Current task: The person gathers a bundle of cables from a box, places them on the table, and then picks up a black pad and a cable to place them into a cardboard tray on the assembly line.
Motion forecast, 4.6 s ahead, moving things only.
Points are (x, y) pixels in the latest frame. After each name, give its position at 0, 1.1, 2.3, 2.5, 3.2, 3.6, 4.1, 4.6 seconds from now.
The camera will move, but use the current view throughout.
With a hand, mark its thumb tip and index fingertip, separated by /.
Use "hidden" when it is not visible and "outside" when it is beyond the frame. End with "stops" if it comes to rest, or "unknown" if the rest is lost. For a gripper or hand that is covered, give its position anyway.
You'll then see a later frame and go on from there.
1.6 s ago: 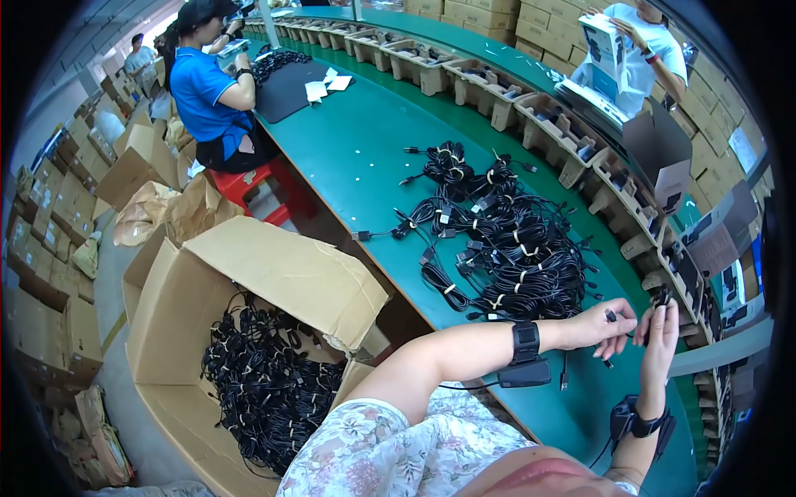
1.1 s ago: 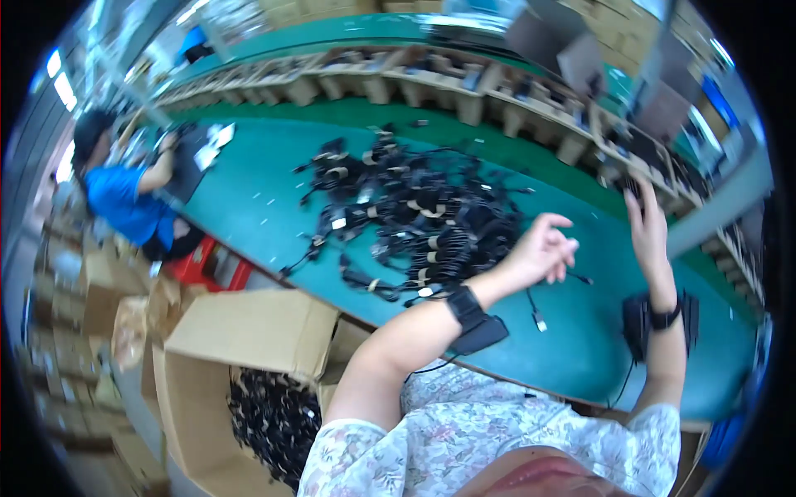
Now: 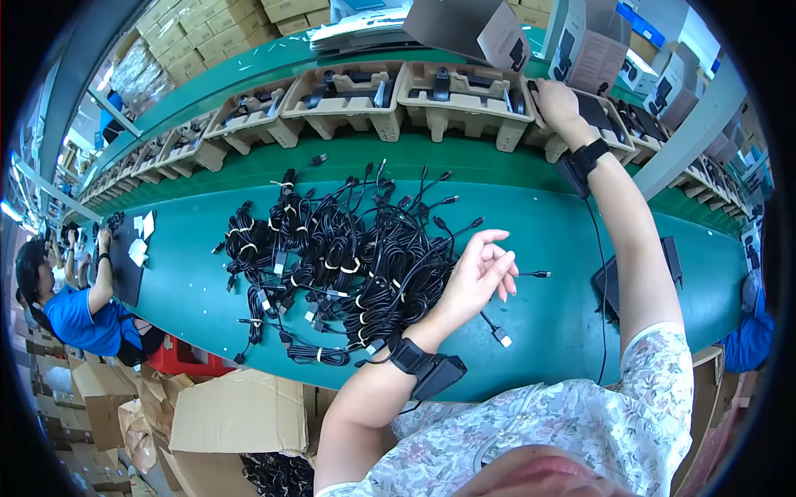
coiled black USB cable: (535, 89) (563, 111) (563, 111) (563, 111) (563, 111) (563, 111) hidden hidden
flat black pad: hidden (671, 259) (667, 250) (667, 250) (674, 243) (674, 240) (691, 254) (582, 94)
left hand: (509, 257)/(508, 235) (486, 251)/(488, 235) (491, 351)/(503, 331) (487, 347)/(497, 327) (460, 341)/(474, 330) (455, 346)/(473, 332) (483, 367)/(501, 350) (506, 382)/(535, 363)
right hand: (537, 91)/(538, 87) (668, 262)/(675, 253) (659, 295)/(660, 284) (663, 281)/(665, 273) (639, 242)/(650, 237) (648, 238)/(651, 234) (684, 254)/(686, 236) (585, 94)/(590, 90)

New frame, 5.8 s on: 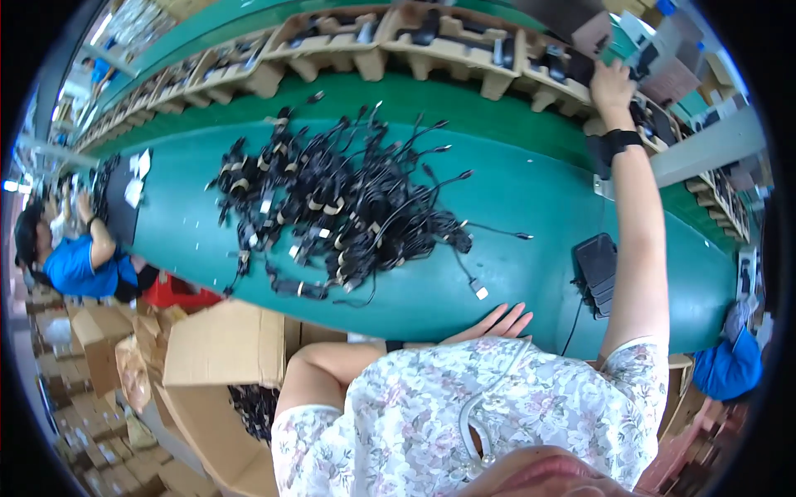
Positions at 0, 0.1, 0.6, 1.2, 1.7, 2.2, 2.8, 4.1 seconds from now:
coiled black USB cable: hidden hidden hidden (331, 215) (496, 186) (553, 117) hidden hidden
left hand: (508, 348)/(527, 327) (508, 348)/(529, 327) (504, 339)/(527, 324) (494, 323)/(501, 311) (434, 171)/(455, 178) (450, 196)/(447, 176) (453, 217)/(461, 211) (443, 220)/(454, 220)
right hand: (594, 67)/(599, 62) (584, 58)/(587, 50) (357, 232)/(346, 217) (353, 216)/(352, 200) (485, 175)/(464, 162) (548, 120)/(548, 100) (583, 48)/(590, 41) (579, 75)/(584, 70)

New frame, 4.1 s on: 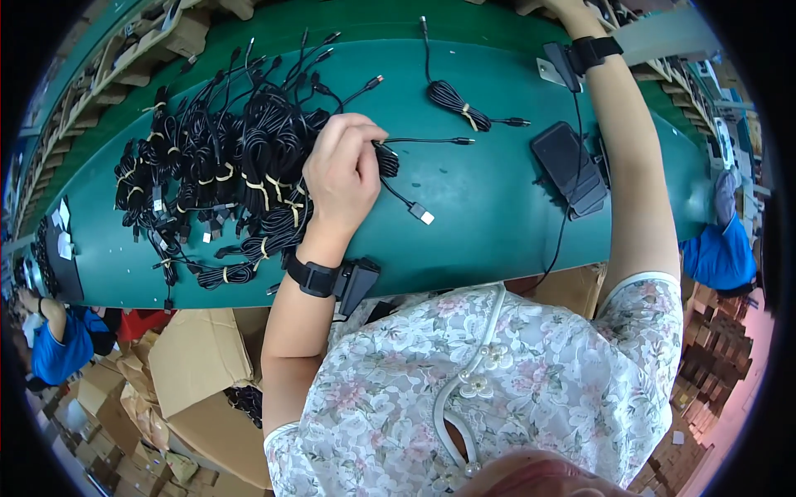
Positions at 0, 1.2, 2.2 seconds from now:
coiled black USB cable: (458, 106) (439, 107) (423, 118)
flat black pad: (560, 152) (528, 147) outside
left hand: (367, 142)/(380, 138) (415, 95)/(427, 81) (402, 133)/(403, 111)
right hand: outside (520, 174)/(526, 140) unknown

